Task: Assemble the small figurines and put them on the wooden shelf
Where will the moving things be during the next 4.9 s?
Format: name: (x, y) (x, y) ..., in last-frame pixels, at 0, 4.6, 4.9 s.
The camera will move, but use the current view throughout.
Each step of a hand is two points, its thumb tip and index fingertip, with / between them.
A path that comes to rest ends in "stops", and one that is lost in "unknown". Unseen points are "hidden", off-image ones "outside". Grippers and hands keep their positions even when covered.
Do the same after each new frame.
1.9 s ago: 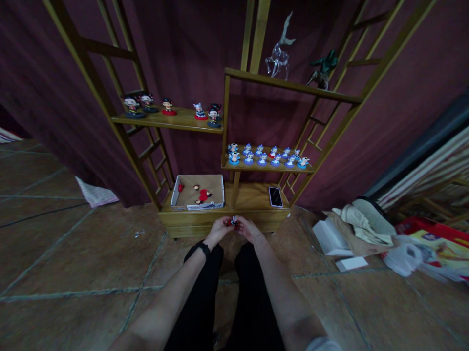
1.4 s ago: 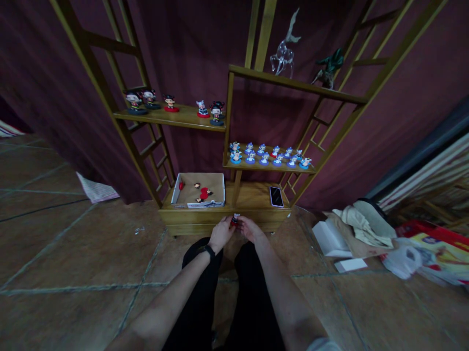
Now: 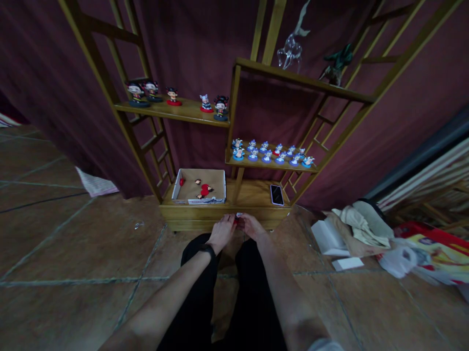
small pale-haired figurine on red base: (238, 218) (187, 100) (185, 99)
left hand: (235, 224)/(236, 218) (199, 109)/(185, 97) (198, 107)/(182, 98)

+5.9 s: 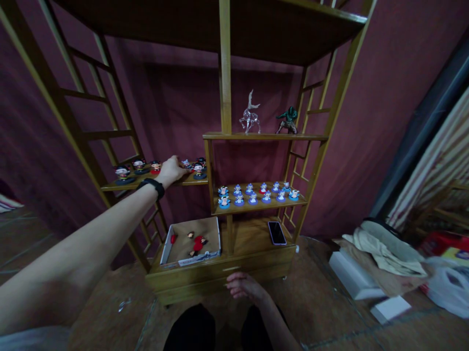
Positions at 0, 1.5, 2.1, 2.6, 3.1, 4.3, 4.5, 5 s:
small black-haired figurine: (193, 253) (193, 253) (193, 253) (196, 244) (200, 234) (210, 237) (210, 236) (216, 239)
round red figurine base: (197, 248) (197, 248) (197, 248) (197, 248) hidden (198, 242) (200, 238) (211, 241)
left hand: (193, 171)/(182, 161) (181, 227)/(182, 222) (191, 235)/(192, 233) (196, 255)/(196, 250) (202, 238)/(203, 236) (199, 244)/(197, 242) (202, 239)/(200, 237) (213, 245)/(213, 242)
right hand: (231, 285)/(229, 281) (233, 294)/(228, 290) (215, 249)/(213, 250) (209, 241)/(208, 244) (208, 243)/(208, 241) (209, 238)/(210, 237) (211, 238)/(212, 236) (217, 241)/(218, 238)

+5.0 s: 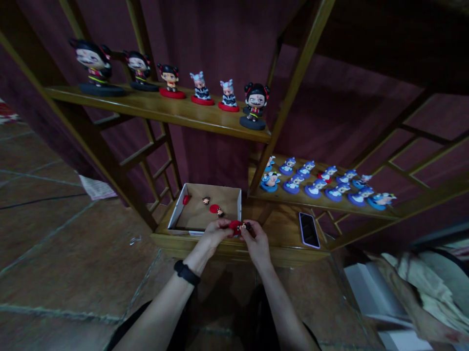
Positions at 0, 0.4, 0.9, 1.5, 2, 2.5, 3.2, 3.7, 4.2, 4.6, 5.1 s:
small black-haired figurine: (245, 228) (242, 227) (238, 228) (236, 229) (238, 227) (242, 236) (259, 299) (263, 292) (259, 276) stops
round red figurine base: (235, 226) (234, 226) (233, 227) (232, 229) (235, 235) (237, 242) hidden hidden (252, 277) stops
left hand: (237, 232)/(237, 226) (236, 232)/(238, 226) (236, 233)/(237, 228) (234, 233)/(232, 229) (238, 232)/(235, 227) (240, 238)/(237, 232) (251, 299)/(257, 282) (241, 290)/(259, 272) (256, 275)/(256, 269) (255, 273)/(252, 269) (253, 272)/(252, 268)
right hand: (243, 229)/(244, 223) (243, 229)/(242, 222) (240, 229)/(237, 222) (239, 231)/(235, 223) (239, 233)/(239, 224) (240, 239)/(240, 230) (257, 297)/(258, 284) (258, 287)/(261, 275) (258, 278)/(260, 271) stops

